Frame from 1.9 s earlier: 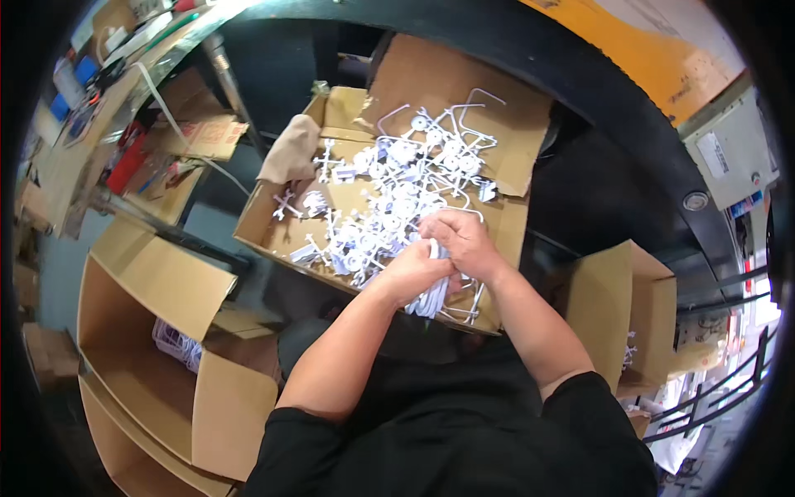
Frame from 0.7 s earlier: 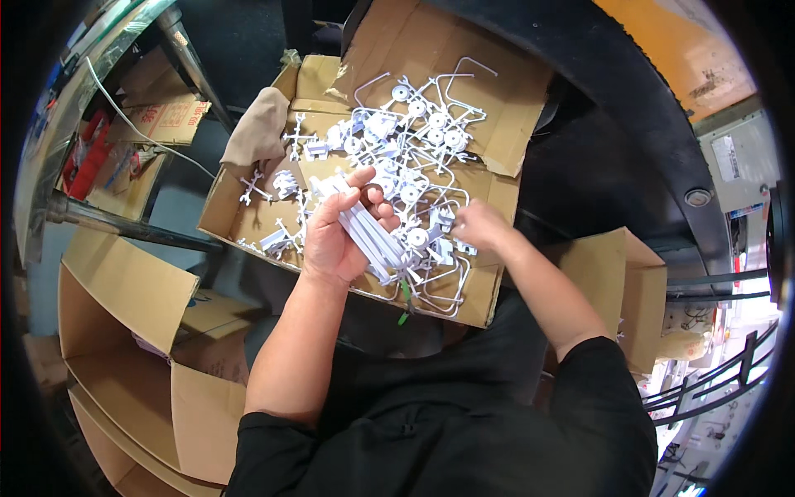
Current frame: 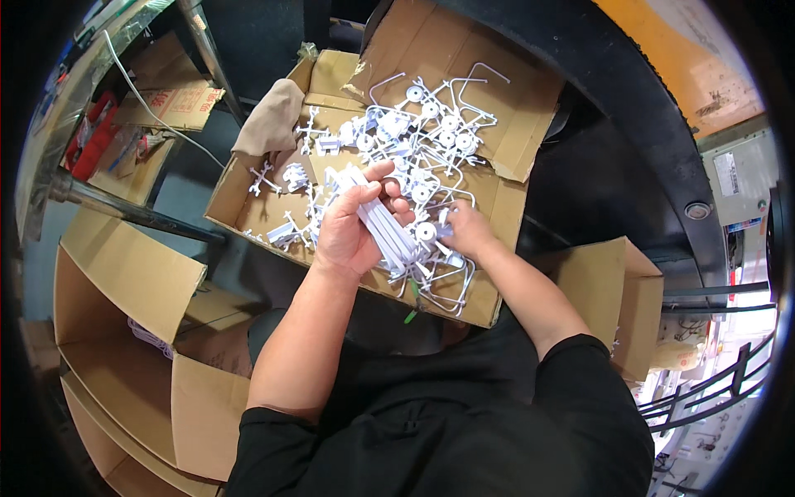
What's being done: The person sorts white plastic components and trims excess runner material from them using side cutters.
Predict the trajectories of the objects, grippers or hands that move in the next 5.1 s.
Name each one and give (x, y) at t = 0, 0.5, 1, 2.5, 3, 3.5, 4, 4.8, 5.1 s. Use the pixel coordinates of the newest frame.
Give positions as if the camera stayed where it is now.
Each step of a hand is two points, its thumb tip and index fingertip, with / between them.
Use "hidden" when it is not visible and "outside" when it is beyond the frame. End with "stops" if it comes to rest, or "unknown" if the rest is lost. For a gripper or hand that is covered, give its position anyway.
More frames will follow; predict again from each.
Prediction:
bundle of white plastic handles: (383, 226) (382, 227) (385, 226) (386, 228) (385, 228) (383, 227) (390, 233) (435, 229) (429, 211)
handful of white plastic clips: (445, 229) (457, 248) (455, 252) (445, 287) (450, 295) (467, 275) (480, 257) (452, 276) (457, 258)
left hand: (371, 188)/(389, 163) (372, 189)/(388, 164) (377, 187)/(392, 166) (379, 189)/(391, 168) (381, 186)/(393, 167) (378, 187)/(389, 167) (416, 212)/(420, 203) (448, 256)/(449, 239) (436, 250)/(442, 237)
right hand: (446, 240)/(444, 222) (468, 263)/(466, 240) (462, 266)/(452, 236) (457, 306)/(442, 280) (464, 306)/(441, 287) (472, 294)/(454, 270) (491, 258)/(470, 235) (468, 262)/(445, 239) (480, 247)/(454, 230)

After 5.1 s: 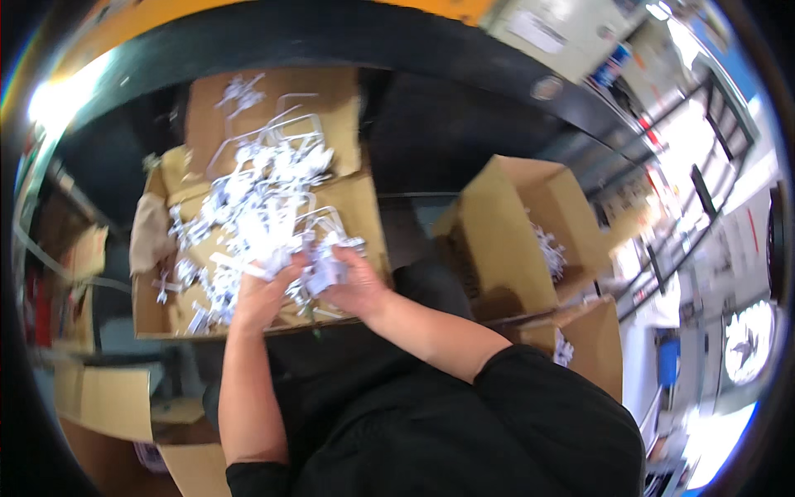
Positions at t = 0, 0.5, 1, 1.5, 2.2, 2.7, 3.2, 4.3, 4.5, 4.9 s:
bundle of white plastic handles: (276, 242) (280, 284) (258, 289) (189, 282) (144, 315) (147, 311) (150, 311) (151, 303) stops
handful of white plastic clips: (323, 267) (471, 252) hidden hidden hidden hidden hidden hidden hidden hidden
handful of white plastic clips: hidden hidden hidden hidden hidden hidden hidden (210, 228) (207, 230) (218, 250)
left hand: (298, 270)/(300, 257) (263, 244)/(272, 236) (233, 255)/(237, 231) (153, 267)/(156, 250) (113, 301)/(114, 291) (126, 303)/(117, 298) (130, 302)/(121, 297) (144, 288)/(135, 284) (147, 287)/(137, 283) (149, 284)/(141, 279)
right hand: (335, 247)/(309, 245) (499, 256)/(480, 233) (576, 360)/(587, 366) (405, 265)/(396, 249) (199, 317)/(186, 307) (238, 316)/(229, 312) (204, 327)/(195, 318) (224, 241)/(219, 238) (206, 227)/(205, 215) (225, 248)/(216, 237)

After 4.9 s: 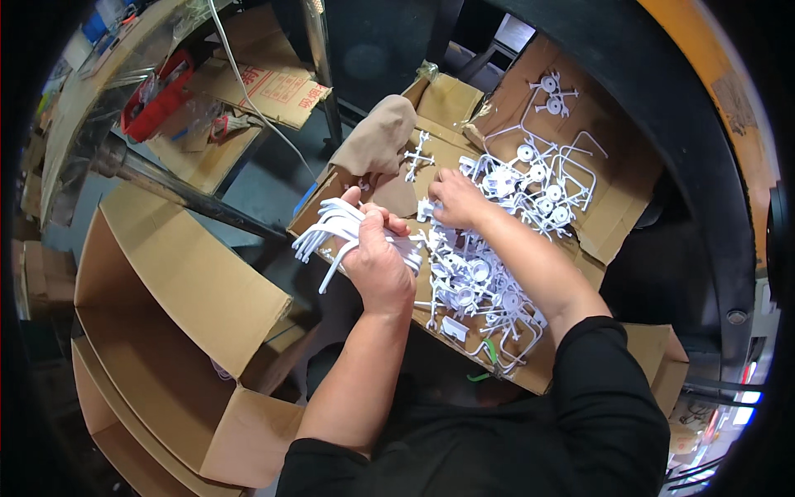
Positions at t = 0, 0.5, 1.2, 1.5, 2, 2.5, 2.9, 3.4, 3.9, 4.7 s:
bundle of white plastic handles: (356, 231) (349, 229) (379, 202) (392, 189) (381, 191) (367, 200) (380, 216) (422, 190) (397, 183) (463, 265)
handful of white plastic clips: (430, 207) (425, 223) hidden hidden hidden (523, 198) (575, 350) (629, 483) hidden hidden
left hand: (374, 212)/(359, 191) (377, 214)/(361, 194) (412, 194)/(403, 177) (436, 184)/(419, 167) (418, 181)/(405, 166) (406, 192)/(409, 184) (426, 214)/(428, 199) (458, 205)/(464, 191) (434, 199)/(437, 184) (455, 224)/(475, 193)
right hand: (440, 213)/(436, 193) (448, 235)/(412, 213) (440, 235)/(420, 194) (431, 243)/(412, 197) (441, 187)/(432, 159) (568, 193)/(520, 164) (615, 360)/(587, 311) outside/(647, 475) outside (536, 309)/(540, 289)

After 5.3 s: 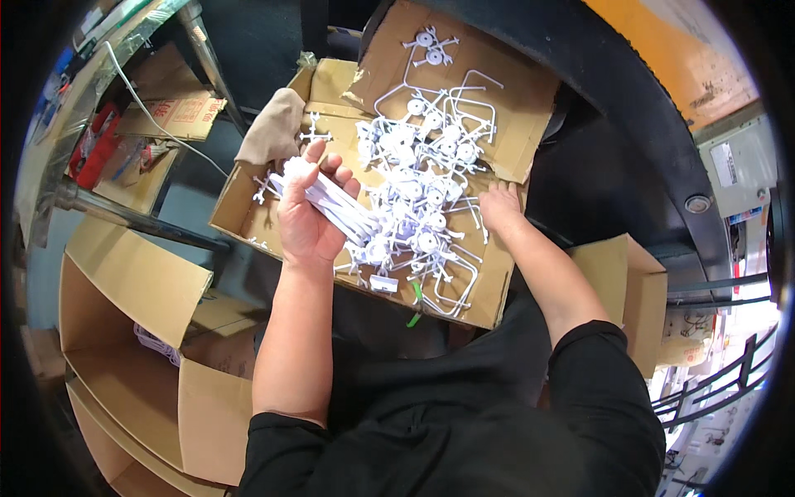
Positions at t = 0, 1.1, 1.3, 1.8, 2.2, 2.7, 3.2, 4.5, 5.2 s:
bundle of white plastic handles: (333, 203) (339, 202) (345, 202) (341, 203) (352, 212) (348, 211) (325, 197) (319, 202) (328, 199)
small handful of white plastic clips: hidden (458, 210) (476, 228) (605, 337) (594, 434) hidden hidden hidden hidden
left hand: (309, 170)/(320, 143) (320, 169)/(326, 144) (325, 168)/(334, 145) (333, 167)/(342, 147) (344, 170)/(351, 152) (333, 177)/(341, 153) (316, 165)/(321, 142) (297, 166)/(304, 149) (306, 163)/(314, 147)
right hand: (492, 213)/(487, 199) (458, 224)/(452, 195) (477, 233)/(470, 206) (596, 352)/(616, 329) (593, 432)/(603, 435) (620, 380)/(632, 372) (397, 257)/(379, 237) (390, 255)/(375, 222) (384, 270)/(358, 242)

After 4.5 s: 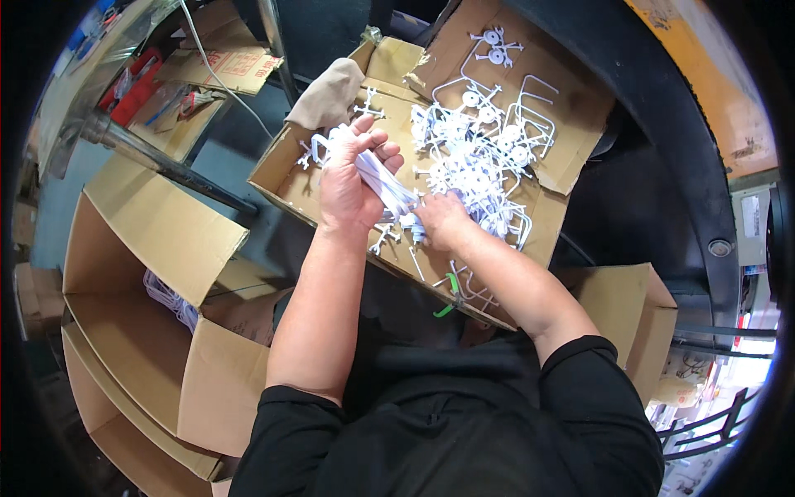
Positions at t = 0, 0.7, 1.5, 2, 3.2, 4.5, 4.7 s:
bundle of white plastic handles: (376, 175) (385, 174) (380, 179) (378, 179) (398, 194) (407, 192) (415, 194)
small handful of white plastic clips: (416, 227) (408, 239) (560, 283) (591, 459) hidden hidden hidden
few white plastic handles: (513, 221) (513, 221) (513, 221) (513, 221) (508, 214) (528, 190) (520, 154)
left hand: (361, 134)/(369, 119) (371, 133)/(378, 119) (376, 141)/(384, 122) (380, 137)/(389, 124) (401, 158)/(404, 137) (406, 154)/(409, 135) (439, 165)/(431, 145)
right hand: (427, 242)/(417, 207) (419, 256)/(398, 224) (581, 282)/(569, 249) (605, 465)/(603, 456) (515, 220)/(511, 209) (529, 170)/(527, 168) (511, 168)/(519, 158)

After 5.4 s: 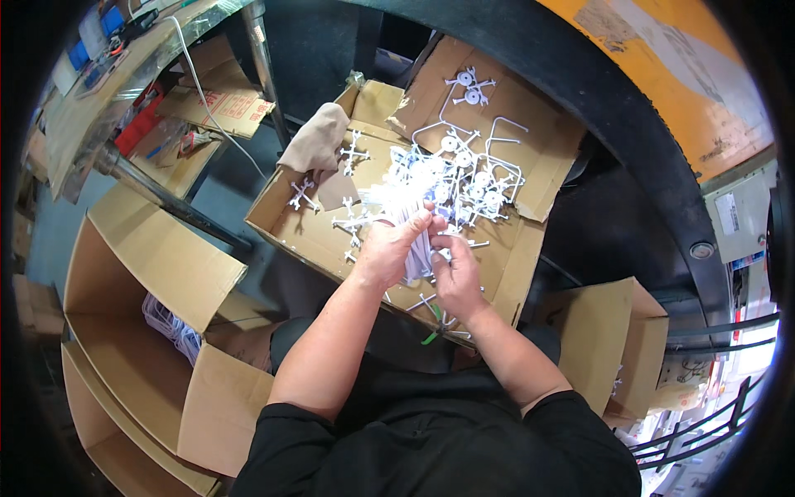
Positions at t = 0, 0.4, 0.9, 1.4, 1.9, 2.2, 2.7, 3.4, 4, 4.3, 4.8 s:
bundle of white plastic handles: (414, 236) (422, 271) (402, 244) (401, 241) (404, 241) (409, 246) (420, 239) (418, 250) (401, 244) (402, 242) (406, 234)
few white plastic handles: (467, 309) (467, 309) (462, 308) (464, 307) (512, 251) (532, 208) (464, 229) (523, 204) (498, 213) (504, 222) (515, 241)
left hand: (423, 213)/(429, 204) (450, 272)/(452, 266) (400, 200)/(409, 193) (401, 198)/(407, 189) (404, 201)/(407, 190) (418, 211)/(415, 201) (454, 234)/(454, 225) (428, 217)/(434, 214) (393, 203)/(402, 193) (399, 204)/(405, 189) (425, 220)/(428, 205)
right hand: (434, 257)/(434, 240) (420, 258)/(404, 229) (482, 299)/(486, 293) (473, 291)/(470, 285) (523, 241)/(515, 240) (552, 224)/(539, 217) (476, 230)/(463, 226) (542, 220)/(523, 221) (486, 219)/(487, 214) (475, 203)/(474, 208) (511, 253)/(510, 258)

